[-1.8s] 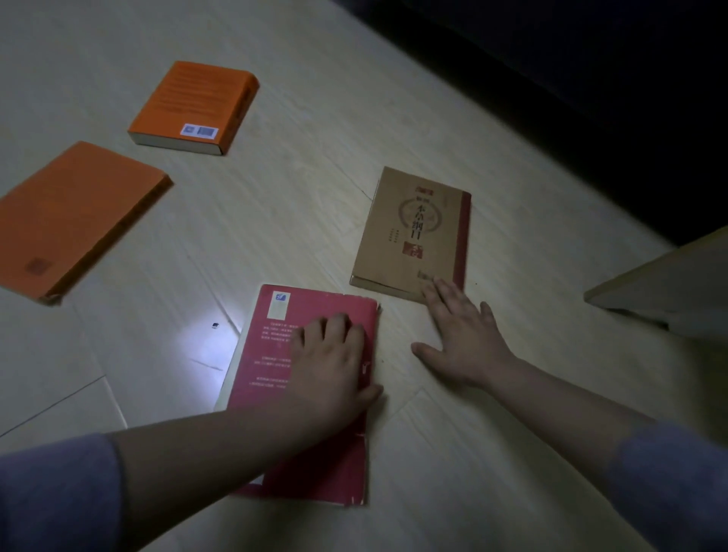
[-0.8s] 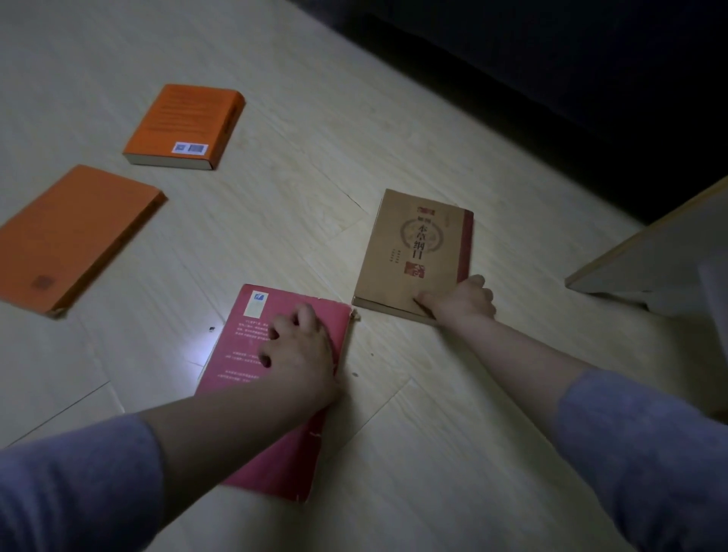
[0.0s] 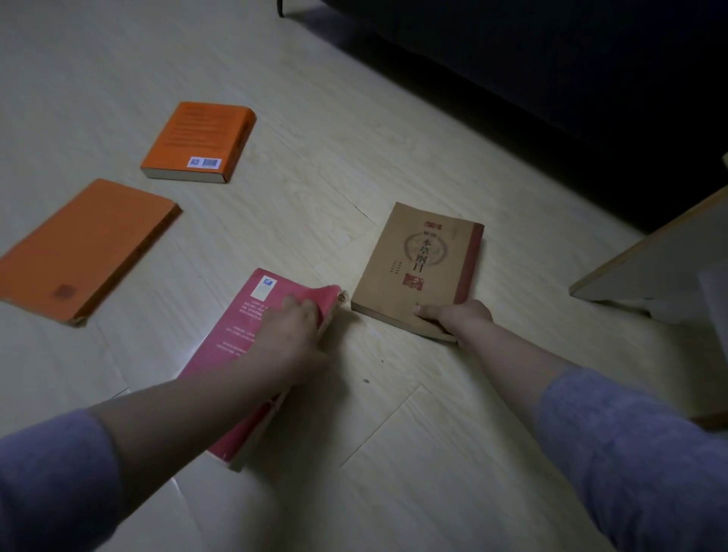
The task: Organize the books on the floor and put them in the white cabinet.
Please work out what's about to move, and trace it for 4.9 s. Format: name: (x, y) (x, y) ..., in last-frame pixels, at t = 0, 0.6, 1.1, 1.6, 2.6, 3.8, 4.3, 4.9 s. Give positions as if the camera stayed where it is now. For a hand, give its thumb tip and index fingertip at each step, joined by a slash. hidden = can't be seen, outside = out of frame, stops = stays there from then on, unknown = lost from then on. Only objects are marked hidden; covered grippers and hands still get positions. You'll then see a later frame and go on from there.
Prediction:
pink and cream paperback book: (259, 364) (404, 370) (432, 394) (381, 400) (424, 268) (522, 278) (515, 273) hidden
brown book with red spine: (419, 269) (495, 256) (478, 300) (442, 365) (437, 386) (485, 347) (480, 346) outside
left hand: (325, 352)/(314, 319) (373, 298)/(377, 305) (369, 349)/(374, 349) (362, 333)/(371, 348) (431, 344)/(405, 306) (469, 351)/(435, 278) (458, 364)/(435, 301) outside
right hand: (414, 305)/(447, 308) (529, 261)/(532, 250) (499, 337)/(495, 296) (470, 366)/(481, 339) (456, 358)/(465, 343) (502, 369)/(502, 329) (495, 377)/(507, 348) outside

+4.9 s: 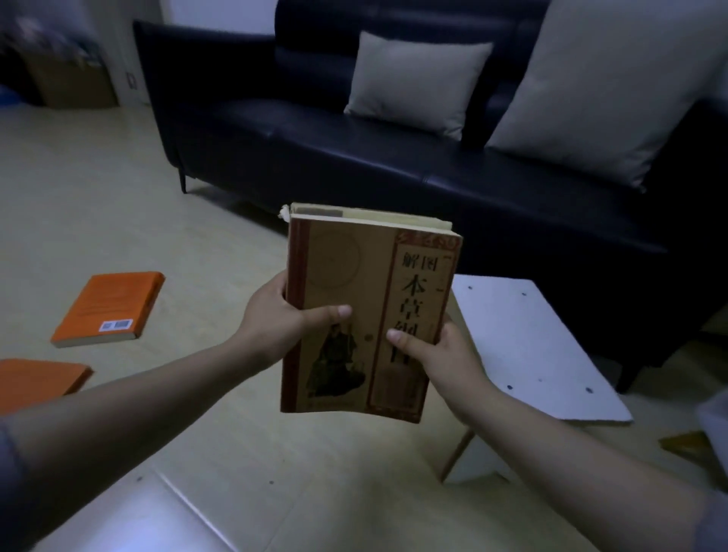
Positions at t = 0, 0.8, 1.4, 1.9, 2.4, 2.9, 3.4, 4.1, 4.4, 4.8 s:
pink and cream paperback book: (370, 215) outside outside outside outside outside outside outside outside outside
brown book with red spine: (366, 319) outside outside outside outside outside outside outside outside outside
left hand: (351, 306)/(329, 268) outside outside outside outside outside outside outside outside outside
right hand: (389, 328)/(400, 304) outside outside outside outside outside outside outside outside outside

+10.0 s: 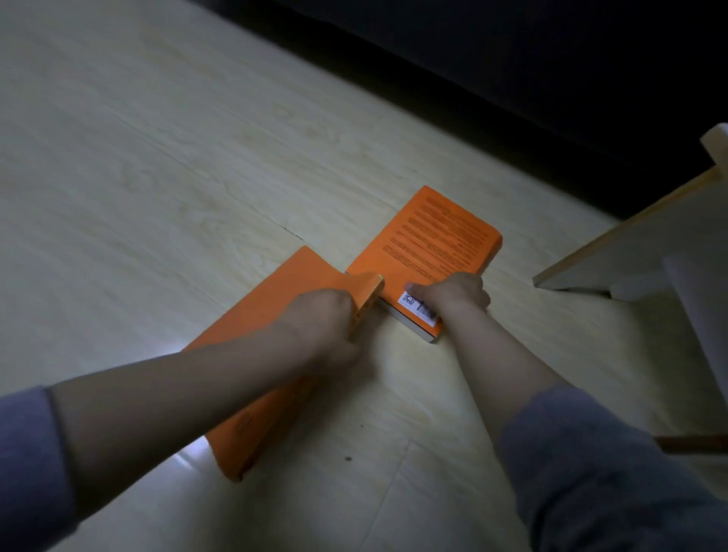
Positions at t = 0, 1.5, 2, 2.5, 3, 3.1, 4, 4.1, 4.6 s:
large dull orange book: (273, 347) (297, 382) (285, 388) (311, 467) (376, 187) (378, 171) (382, 188) (386, 179) hidden
bright orange book with white title: (427, 257) (372, 317) (354, 326) (323, 344) (359, 296) (365, 277) (371, 279) (369, 275) (376, 200)
left hand: (357, 337)/(343, 317) (268, 284)/(271, 296) (279, 300)/(278, 313) (294, 329)/(290, 320) (330, 283)/(299, 243) (339, 278)/(303, 231) (333, 297)/(306, 242) (337, 289)/(311, 234) (381, 150)/(328, 110)
right hand: (408, 282)/(464, 289) (336, 366)/(344, 331) (382, 316)/(396, 318) (351, 324)/(364, 316) (401, 255)/(407, 246) (410, 249)/(426, 231) (383, 301)/(417, 262) (386, 295)/(415, 259) (460, 188)/(471, 167)

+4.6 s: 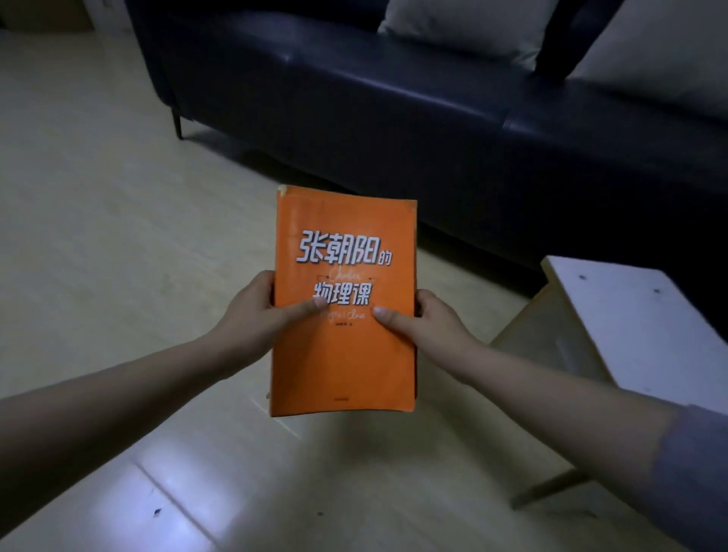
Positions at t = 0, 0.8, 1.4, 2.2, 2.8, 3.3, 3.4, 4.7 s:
bright orange book with white title: (345, 302) outside outside outside outside outside outside outside
left hand: (325, 289)/(304, 263) outside outside outside outside outside outside outside
right hand: (373, 304)/(390, 287) outside outside outside outside outside outside outside

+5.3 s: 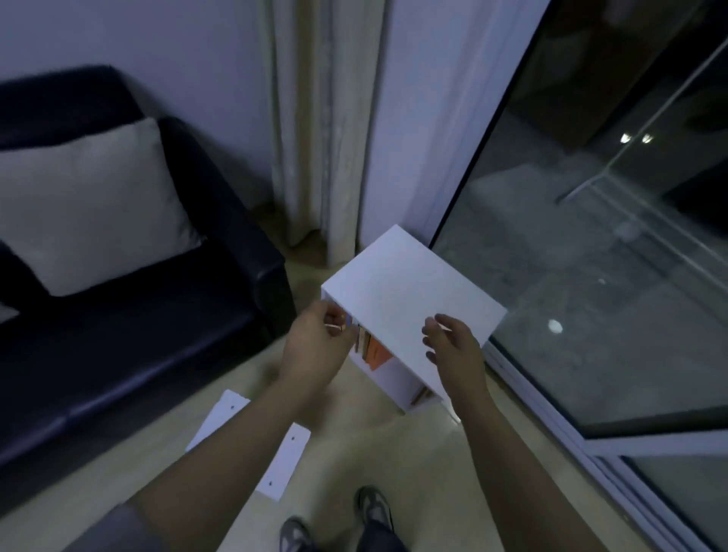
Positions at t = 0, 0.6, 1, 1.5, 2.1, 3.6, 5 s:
left hand: (353, 325)/(343, 314) (440, 238)/(430, 226) (469, 209)/(461, 198) (530, 196)/(531, 189) (456, 279)/(459, 270) (347, 347)/(350, 342) (347, 339)/(350, 335)
right hand: (427, 319)/(431, 313) (521, 239)/(515, 238) (543, 216)/(539, 216) (581, 216)/(582, 224) (490, 310)/(495, 314) (364, 357)/(376, 350) (379, 352)/(384, 353)

